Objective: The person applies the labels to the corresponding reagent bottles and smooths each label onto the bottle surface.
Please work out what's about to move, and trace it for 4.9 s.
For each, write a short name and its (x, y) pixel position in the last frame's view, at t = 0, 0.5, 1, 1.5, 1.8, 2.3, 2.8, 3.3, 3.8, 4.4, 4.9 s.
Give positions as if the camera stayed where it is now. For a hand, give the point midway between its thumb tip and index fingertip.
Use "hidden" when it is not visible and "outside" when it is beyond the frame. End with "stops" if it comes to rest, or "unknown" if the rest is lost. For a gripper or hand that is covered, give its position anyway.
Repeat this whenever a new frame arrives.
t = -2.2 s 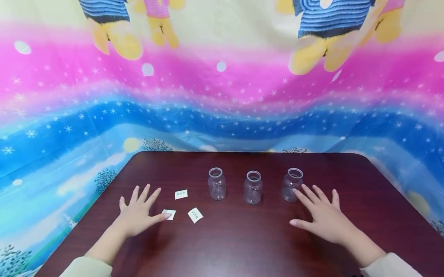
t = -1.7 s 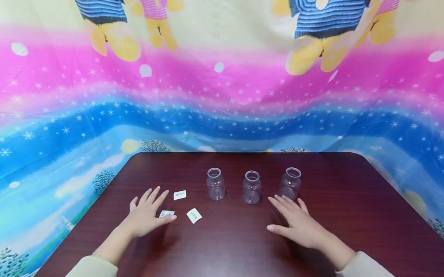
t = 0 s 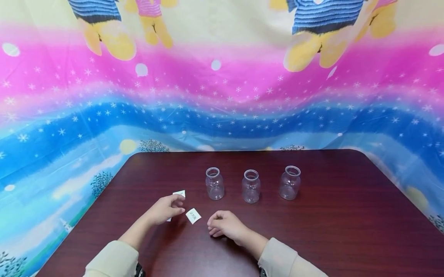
white printed label: (193, 215) (193, 215) (193, 215) (192, 216) (192, 217) (195, 215) (203, 212) (211, 208) (219, 207) (226, 211) (230, 215)
left hand: (186, 206) (187, 210) (188, 211) (189, 216) (188, 216) (192, 214) (201, 211) (209, 206) (215, 208) (222, 211) (225, 216)
right hand: (210, 225) (204, 221) (202, 218) (200, 219) (200, 219) (204, 216) (208, 211) (216, 208) (224, 207) (230, 209) (233, 212)

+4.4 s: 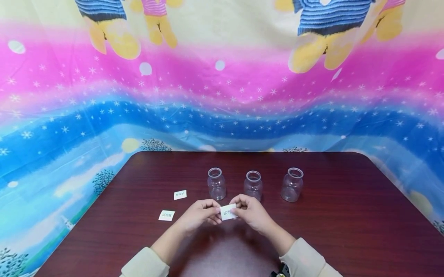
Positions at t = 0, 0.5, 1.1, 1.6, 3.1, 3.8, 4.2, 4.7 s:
white printed label: (228, 212) (232, 216) stops
left hand: (224, 212) (227, 216) (229, 217) (230, 218) (232, 219) (233, 220) (233, 220) (231, 216)
right hand: (232, 210) (235, 213) (237, 214) (238, 216) (235, 218) (234, 222) (236, 221) (238, 217)

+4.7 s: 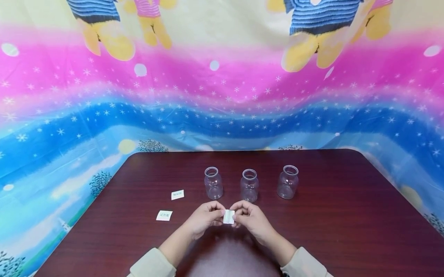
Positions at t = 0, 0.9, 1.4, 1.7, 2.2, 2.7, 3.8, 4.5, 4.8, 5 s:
translucent label backing paper: hidden (225, 219) (226, 220) (226, 221) (224, 220) (223, 222) (220, 232) stops
left hand: (228, 214) (227, 214) (227, 218) (225, 219) (222, 218) (221, 220) (216, 228) (219, 220) (222, 218) (224, 218)

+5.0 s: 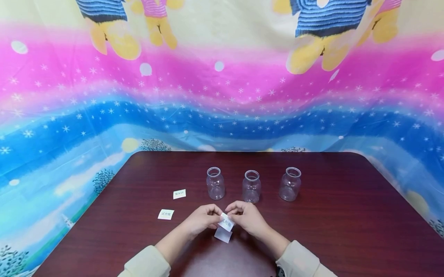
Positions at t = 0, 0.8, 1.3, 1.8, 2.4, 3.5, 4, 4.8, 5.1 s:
white printed label: (226, 222) (222, 212) (217, 205) (218, 200) (217, 198) (215, 193) stops
left hand: (226, 219) (220, 210) (215, 203) (215, 199) (214, 198) (211, 193) (211, 193) stops
right hand: (230, 216) (229, 210) (225, 205) (225, 199) (224, 197) (223, 193) (225, 191) (224, 186) (222, 182)

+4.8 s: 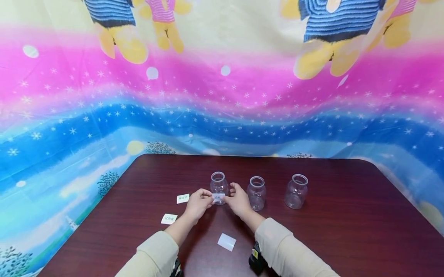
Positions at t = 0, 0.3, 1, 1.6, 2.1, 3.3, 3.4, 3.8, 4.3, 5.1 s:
left hand: (215, 197) (214, 195) (215, 194) (215, 192) (214, 194) (214, 196) (214, 195) (212, 194) (205, 196) (191, 204)
right hand: (228, 191) (226, 187) (224, 187) (222, 189) (222, 191) (222, 191) (223, 191) (225, 193) (226, 200) (216, 209)

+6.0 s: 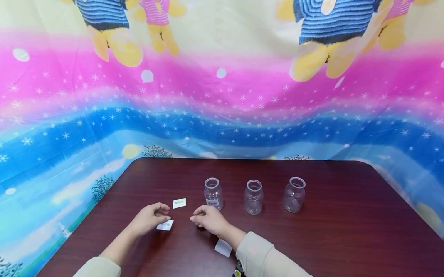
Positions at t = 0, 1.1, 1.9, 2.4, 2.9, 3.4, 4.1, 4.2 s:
white printed label: (165, 225) (165, 225) (164, 224) (165, 223) (170, 223) (184, 223) (199, 222) (202, 221)
left hand: (171, 215) (157, 223) (161, 223) (162, 223) (168, 221) (182, 220) (196, 218) (199, 218)
right hand: (193, 218) (178, 224) (173, 225) (175, 224) (180, 220) (191, 221) (201, 219) (203, 218)

